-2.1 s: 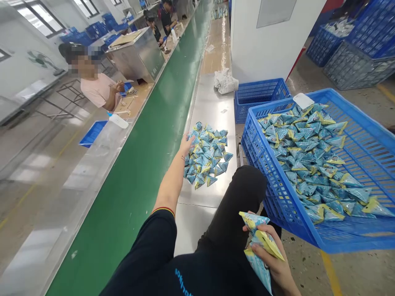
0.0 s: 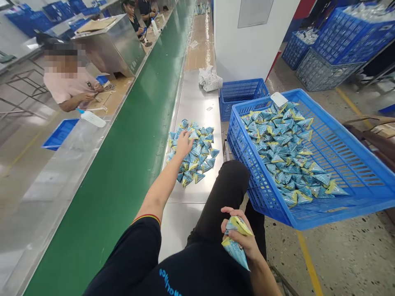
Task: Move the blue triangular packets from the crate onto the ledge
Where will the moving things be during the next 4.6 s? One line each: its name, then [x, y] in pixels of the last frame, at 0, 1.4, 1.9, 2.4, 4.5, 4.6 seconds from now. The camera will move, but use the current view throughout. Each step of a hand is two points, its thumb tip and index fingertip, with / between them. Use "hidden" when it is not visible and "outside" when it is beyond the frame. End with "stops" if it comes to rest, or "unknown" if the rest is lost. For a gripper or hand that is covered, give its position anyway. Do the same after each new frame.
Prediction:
handful of blue triangular packets: [237, 239] [250, 217] [244, 214] [165, 168] hidden hidden
left hand: [195, 137]/[194, 135] [197, 162]/[189, 156] [189, 164]/[187, 160] [182, 179]/[177, 172] unknown
right hand: [228, 232]/[230, 217] [242, 211]/[248, 205] [233, 211]/[242, 202] [230, 222]/[228, 194] [272, 178]/[284, 177] [274, 179]/[285, 177]

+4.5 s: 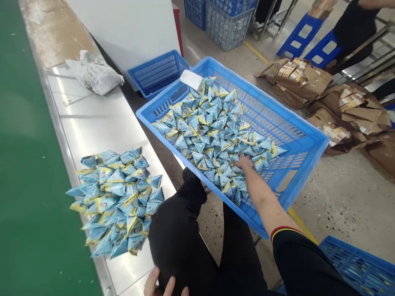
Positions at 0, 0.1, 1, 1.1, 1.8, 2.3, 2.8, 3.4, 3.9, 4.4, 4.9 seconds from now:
handful of blue triangular packets: hidden hidden [236, 163] [238, 163] outside outside outside outside outside outside outside
blue triangular packet: hidden hidden hidden hidden hidden hidden hidden outside outside [113, 285] hidden
right hand: [230, 164]/[239, 156] [231, 165]/[240, 156] [233, 167]/[237, 157] [235, 165]/[238, 155] outside/[181, 287] outside/[134, 281] outside/[142, 279] outside outside outside outside

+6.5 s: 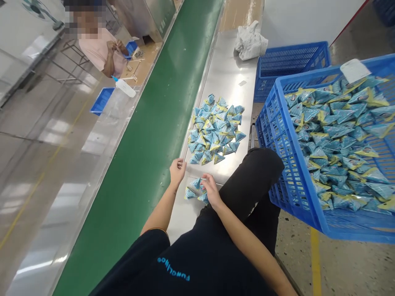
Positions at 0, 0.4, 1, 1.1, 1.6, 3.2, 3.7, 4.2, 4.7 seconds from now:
blue triangular packet: hidden [193, 195] [200, 149] [200, 148] hidden hidden hidden hidden hidden
blue triangular packet: hidden hidden hidden hidden hidden [196, 185] [193, 130] hidden hidden
left hand: [185, 162]/[183, 159] [193, 196]/[191, 189] [201, 154]/[200, 147] [202, 153]/[199, 143] [198, 187]/[199, 182] [198, 187]/[199, 182] [198, 134]/[194, 128] [196, 171]/[195, 169] [206, 179]/[206, 176]
right hand: [202, 180]/[202, 176] [207, 179]/[208, 177] [204, 180]/[205, 178] [203, 180]/[205, 177] [201, 183]/[202, 180] [203, 183]/[203, 181] [200, 184]/[200, 183] [200, 187]/[199, 186] [197, 189]/[196, 189]

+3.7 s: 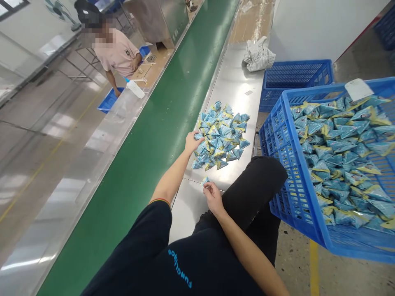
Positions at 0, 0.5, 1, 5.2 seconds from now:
left hand: [203, 140]/[199, 134] [198, 176]/[198, 174] [208, 185]/[207, 182] [191, 195]/[193, 200]
right hand: [203, 189]/[203, 188] [202, 192]/[202, 191] [200, 194]/[199, 194] [184, 191]/[192, 187]

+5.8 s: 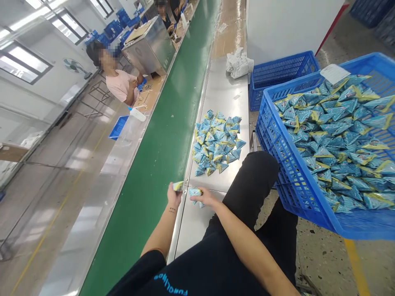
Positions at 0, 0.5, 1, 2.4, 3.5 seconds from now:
handful of blue triangular packets: [196, 195] [195, 204] [200, 196] hidden hidden
blue triangular packet: [178, 187] [219, 122] [227, 114] hidden hidden
blue triangular packet: hidden hidden hidden [205, 197] [199, 191]
left hand: [175, 177]/[181, 183] [223, 124]/[222, 125] [229, 113]/[230, 113] [233, 134]/[235, 129] [197, 189]/[199, 185]
right hand: [188, 191]/[196, 192] [189, 216]/[197, 205] [189, 198]/[197, 195] [201, 181]/[200, 187] [205, 180]/[204, 186]

